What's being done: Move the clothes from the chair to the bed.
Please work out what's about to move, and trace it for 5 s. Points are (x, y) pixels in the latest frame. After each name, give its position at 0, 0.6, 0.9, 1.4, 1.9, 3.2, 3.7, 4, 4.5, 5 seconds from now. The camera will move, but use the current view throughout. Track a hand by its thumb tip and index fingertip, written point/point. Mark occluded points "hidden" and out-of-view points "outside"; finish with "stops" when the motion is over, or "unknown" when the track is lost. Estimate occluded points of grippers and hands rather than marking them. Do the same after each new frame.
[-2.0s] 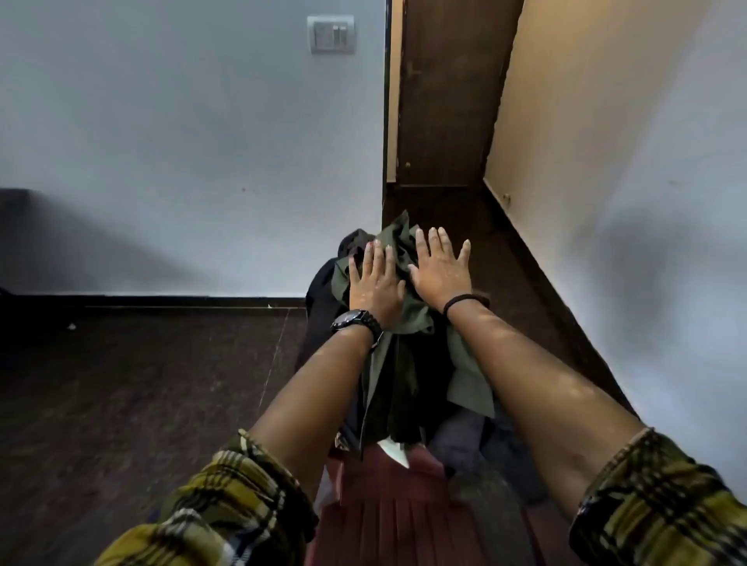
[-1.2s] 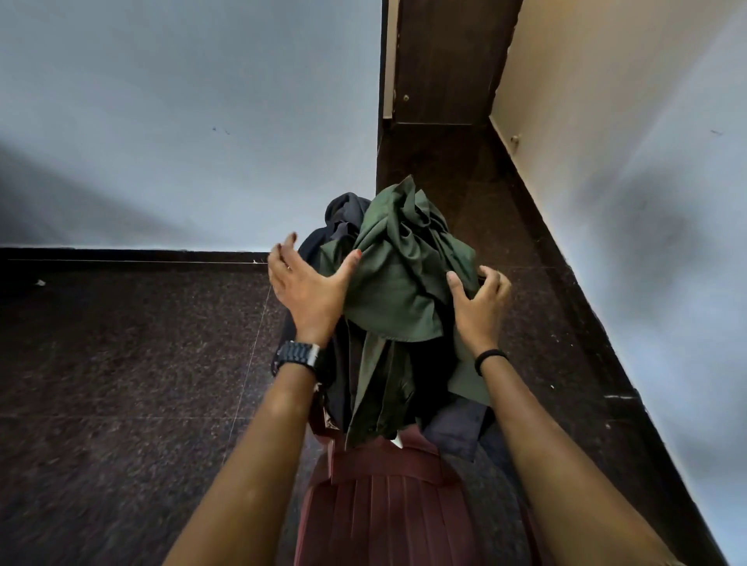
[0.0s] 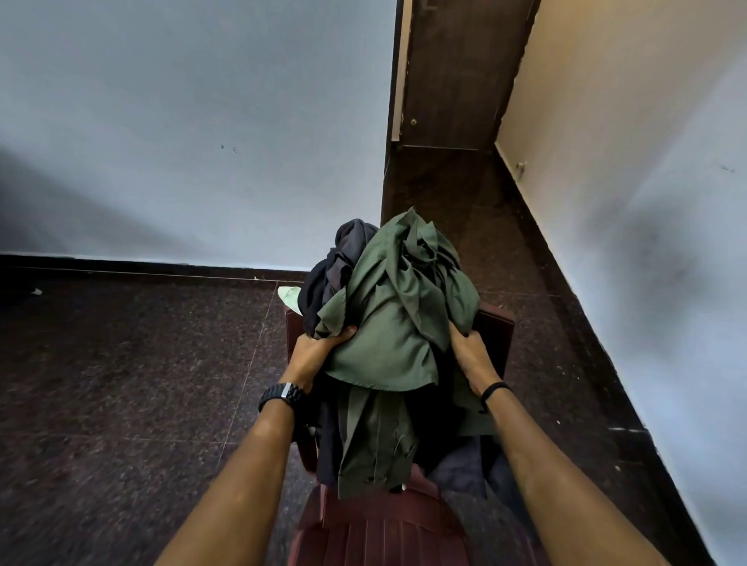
pile of mixed clothes: (379, 333) (383, 341) (378, 339) (377, 299) (314, 314) hidden hidden hidden outside hidden
olive green button-up shirt: (399, 321) (392, 318) (395, 320) (403, 281) (358, 264) hidden hidden hidden outside outside
left hand: (356, 333)/(347, 328) (351, 316)/(362, 324) (351, 327)/(361, 330) (349, 305)/(356, 301) (200, 349)/(207, 364) unknown
right hand: (442, 315)/(440, 316) (444, 291)/(428, 306) (433, 310)/(418, 318) (446, 281)/(431, 281) (442, 278)/(399, 264) unknown

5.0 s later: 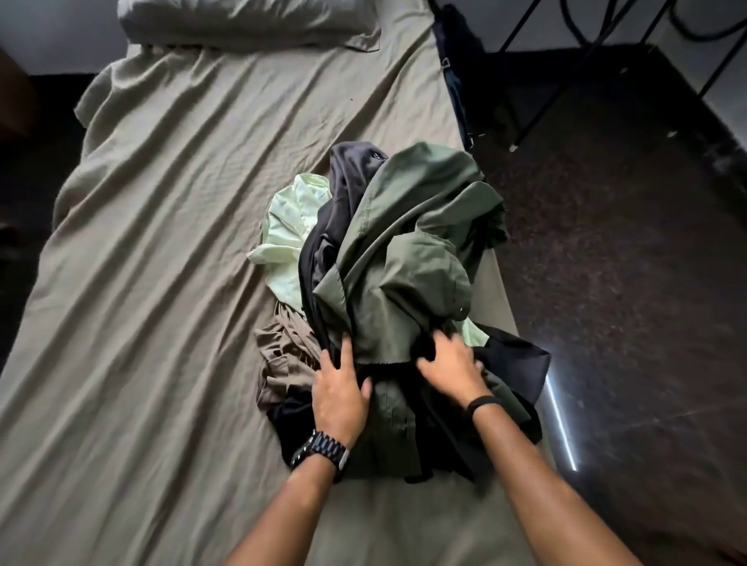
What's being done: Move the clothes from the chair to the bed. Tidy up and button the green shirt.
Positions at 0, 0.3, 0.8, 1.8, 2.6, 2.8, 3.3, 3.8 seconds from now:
pile of mixed clothes: (368, 306) (365, 308) (360, 285) (345, 208) (345, 220) (341, 226) stops
olive green button-up shirt: (409, 263) (413, 252) (414, 247) (393, 185) (421, 208) (426, 223) (455, 395) (497, 559)
left hand: (369, 376)/(342, 333) (390, 359)/(351, 304) (374, 332)/(320, 309) (420, 324)/(401, 266) (360, 303)/(371, 278) (359, 317)/(362, 310) (408, 461)/(404, 431) (437, 538)/outside
right hand: (423, 356)/(430, 339) (376, 342)/(411, 268) (407, 318)/(427, 301) (412, 192)/(433, 163) (398, 244)/(390, 241) (411, 270)/(403, 259) (449, 489)/(431, 465) (604, 561)/(580, 508)

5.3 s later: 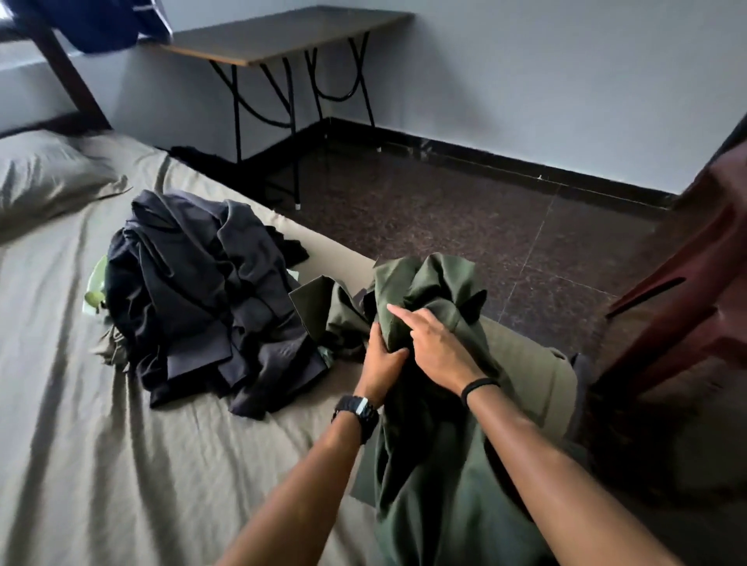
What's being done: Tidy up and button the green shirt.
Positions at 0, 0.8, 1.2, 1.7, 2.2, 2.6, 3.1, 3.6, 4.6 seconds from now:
olive green button-up shirt: (434, 403) (440, 401) (503, 338) (595, 205) outside outside outside outside hidden
left hand: (408, 354)/(397, 322) (466, 186)/(478, 160) (532, 65)/(532, 33) outside unknown
right hand: (419, 334)/(390, 301) (486, 212)/(535, 208) (684, 77)/(714, 42) outside unknown

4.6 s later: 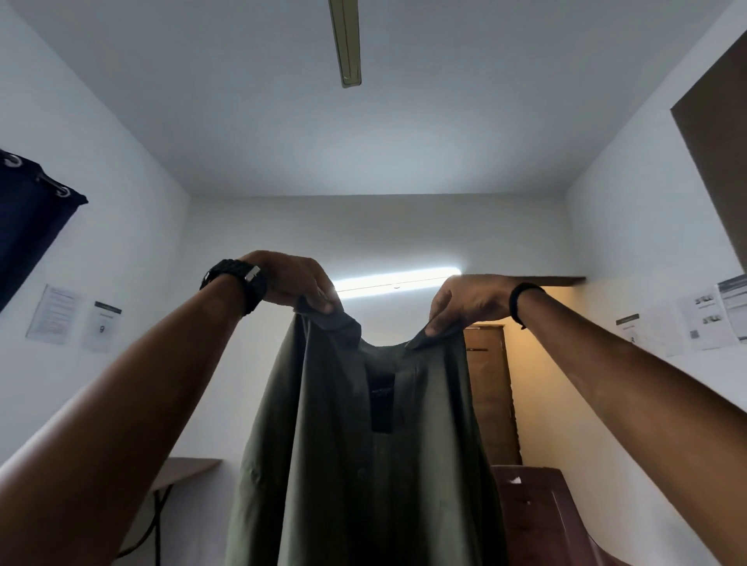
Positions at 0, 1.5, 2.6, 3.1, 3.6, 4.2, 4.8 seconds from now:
olive green button-up shirt: (373, 455) outside outside outside outside outside outside
left hand: (323, 313)/(338, 316) outside outside outside outside outside outside
right hand: (425, 332)/(431, 333) outside outside outside outside outside outside

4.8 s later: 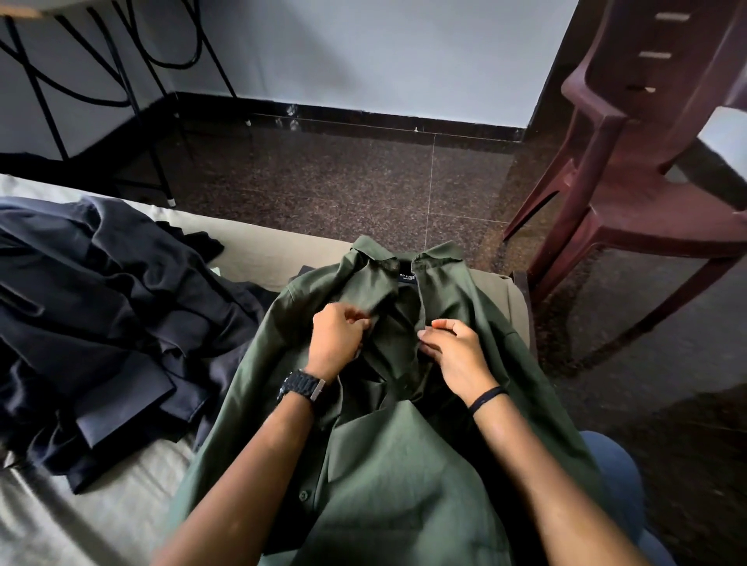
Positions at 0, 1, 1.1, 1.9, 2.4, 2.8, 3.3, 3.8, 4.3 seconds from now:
left hand: (364, 319)/(365, 322) (397, 334)/(401, 330) (397, 336)/(401, 332) (396, 335)/(396, 331) (412, 331)/(390, 318) (397, 319)/(387, 313) (372, 302)/(378, 292) (357, 329)/(362, 323) (363, 347)/(360, 331)
right hand: (419, 337)/(431, 326) (409, 334)/(422, 319) (414, 332)/(426, 315) (415, 333)/(421, 322) (405, 337)/(424, 324) (410, 320)/(431, 311) (402, 437)/(389, 378) (385, 352)/(363, 338) (373, 351)/(388, 340)

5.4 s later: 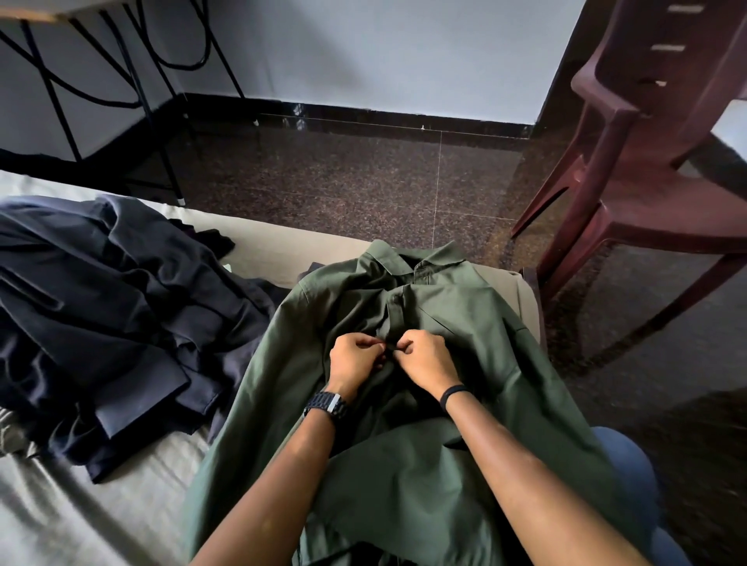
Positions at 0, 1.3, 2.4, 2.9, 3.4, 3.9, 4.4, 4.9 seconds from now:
left hand: (379, 348)/(381, 349) (403, 343)/(405, 341) (400, 335)/(397, 325) (382, 364)/(394, 358) (377, 390)/(383, 384) (381, 394)/(377, 389) (390, 389)/(395, 384) (393, 382)/(395, 377)
right hand: (396, 350)/(397, 346) (411, 343)/(412, 340) (411, 339)/(410, 338) (397, 400)/(406, 376) (415, 392)/(412, 380) (411, 378)/(413, 386) (418, 380)/(400, 371) (407, 383)/(412, 369)

